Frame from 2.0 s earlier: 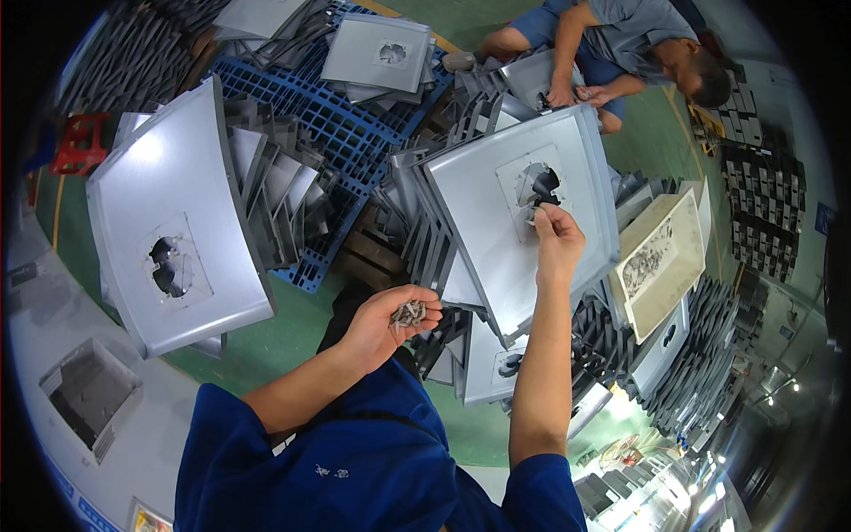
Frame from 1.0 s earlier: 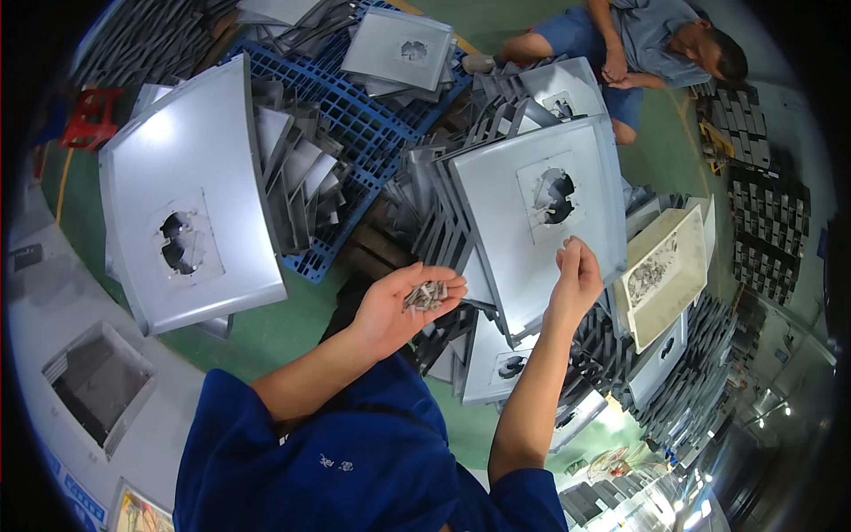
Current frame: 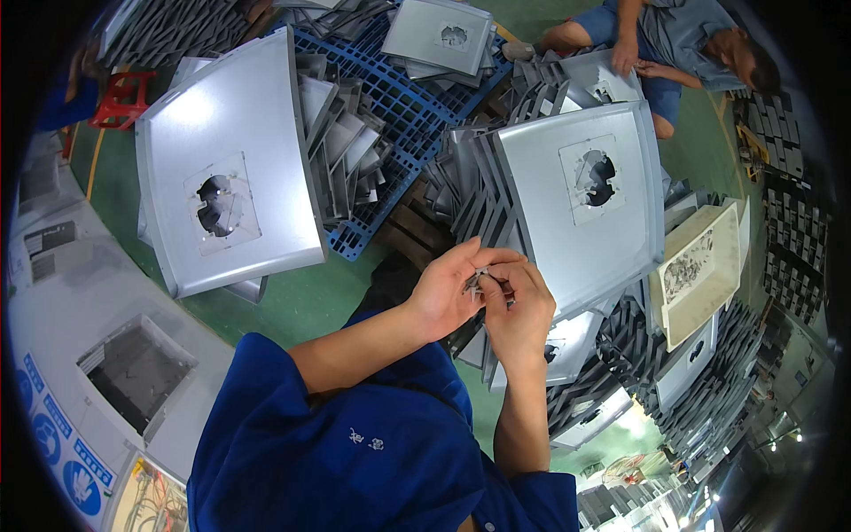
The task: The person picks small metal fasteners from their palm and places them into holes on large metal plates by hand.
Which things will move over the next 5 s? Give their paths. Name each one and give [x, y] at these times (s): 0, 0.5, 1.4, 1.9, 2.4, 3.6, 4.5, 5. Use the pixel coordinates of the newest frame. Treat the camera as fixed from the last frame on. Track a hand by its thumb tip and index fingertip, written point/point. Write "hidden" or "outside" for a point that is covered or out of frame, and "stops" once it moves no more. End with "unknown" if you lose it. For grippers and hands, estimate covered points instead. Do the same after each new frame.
handful of small metal fasteners: [476, 282] [486, 274] [457, 282] [459, 283] [460, 281] [480, 267] [468, 295] [455, 280]
small metal fastener: hidden [507, 272] [588, 162] [585, 163] [587, 165] hidden hidden hidden
left hand: [473, 239]/[518, 257] [475, 231]/[521, 252] [452, 251]/[480, 264] [459, 252]/[485, 265] [459, 250]/[485, 264] [462, 223]/[510, 243] [469, 250]/[497, 265] [453, 250]/[478, 263]
right hand: [491, 279]/[496, 274] [509, 277]/[512, 270] [593, 166]/[597, 161] [591, 169]/[593, 163] [591, 173]/[593, 166] [558, 217]/[559, 212] [486, 288]/[487, 283] [607, 208]/[604, 202]

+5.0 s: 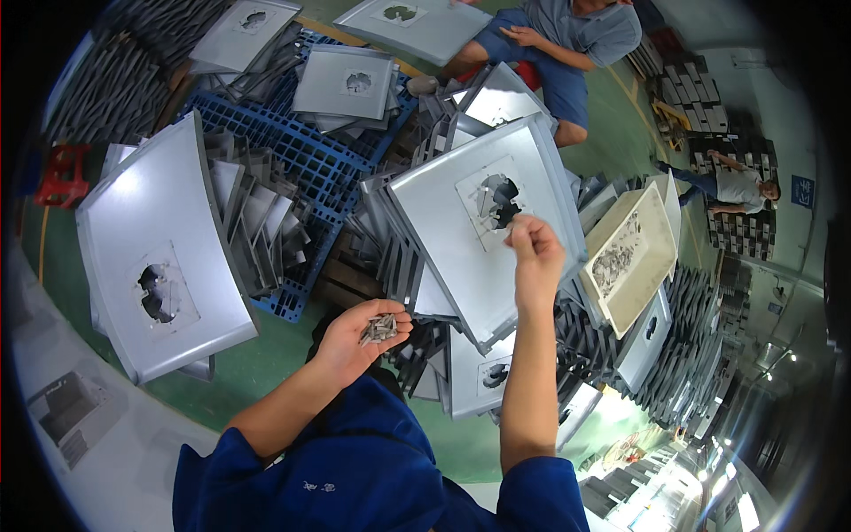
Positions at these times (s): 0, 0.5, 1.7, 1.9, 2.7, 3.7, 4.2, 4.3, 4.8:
handful of small metal fasteners: [380, 329] hidden [387, 323] [387, 323] [386, 326] [395, 318] [400, 330] [399, 330] [393, 322]
small metal fastener: [511, 223] [507, 174] [507, 177] [514, 174] [512, 178] hidden hidden hidden hidden
right hand: [515, 227]/[511, 222] [513, 178]/[513, 174] [512, 178]/[513, 174] [516, 177]/[517, 173] [516, 180]/[517, 175] [409, 312]/[408, 301] [416, 315]/[413, 308] [416, 315]/[414, 307] [516, 254]/[515, 248]

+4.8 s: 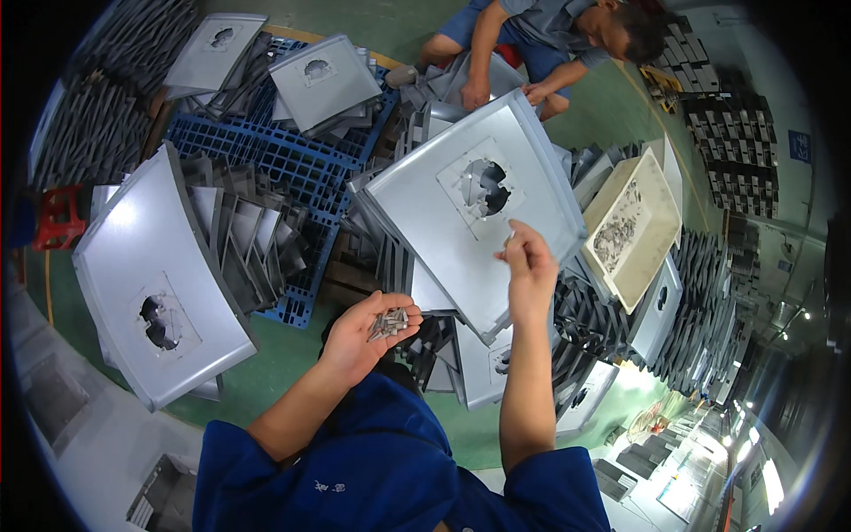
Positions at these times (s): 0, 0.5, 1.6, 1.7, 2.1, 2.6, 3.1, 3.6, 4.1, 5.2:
handful of small metal fasteners: [390, 323] [384, 327] [389, 325] [389, 328] [385, 332] [411, 355] [406, 338] [389, 339] [391, 338] [401, 329]
small metal fastener: [511, 237] [507, 184] [505, 180] [504, 181] [517, 187] hidden hidden hidden hidden hidden
small metal fastener: hidden hidden hidden hidden hidden [433, 338] [512, 222] [505, 184] [508, 185] hidden
left hand: [373, 292]/[409, 301] [369, 296]/[404, 304] [374, 296]/[408, 303] [376, 300]/[408, 307] [375, 304]/[403, 309] [425, 323]/[423, 342] [416, 307]/[423, 330] [398, 309]/[405, 326] [399, 310]/[407, 327] [380, 294]/[420, 303]
right hand: [509, 240]/[508, 233] [510, 190]/[514, 185] [509, 183]/[513, 187] [507, 185]/[511, 191] [519, 193]/[522, 196] [439, 344]/[440, 337] [513, 225]/[512, 225] [510, 189]/[511, 189] [512, 192]/[514, 191] [481, 277]/[485, 268]

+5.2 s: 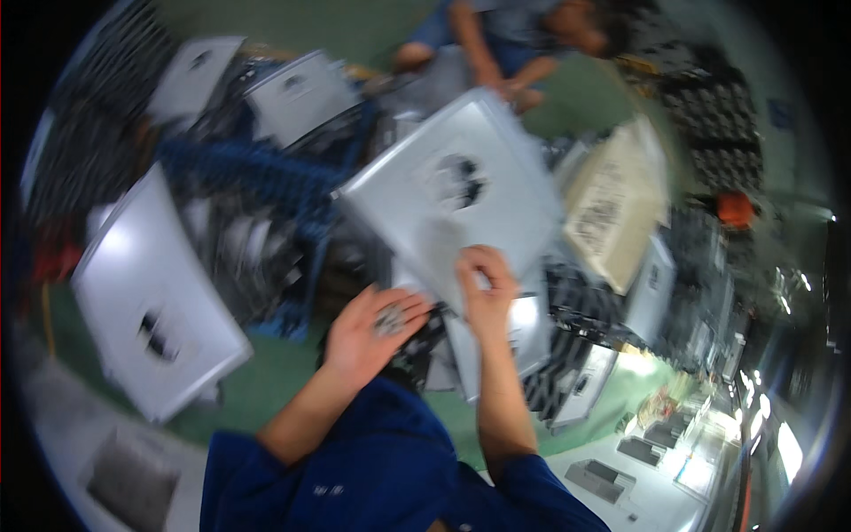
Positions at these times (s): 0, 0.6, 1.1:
handful of small metal fasteners: [390, 321] [405, 323] [412, 318]
left hand: [367, 288]/[406, 294] [375, 281]/[435, 284] [374, 278]/[436, 282]
right hand: [463, 264]/[467, 255] [425, 324]/[420, 311] [441, 326]/[442, 313]

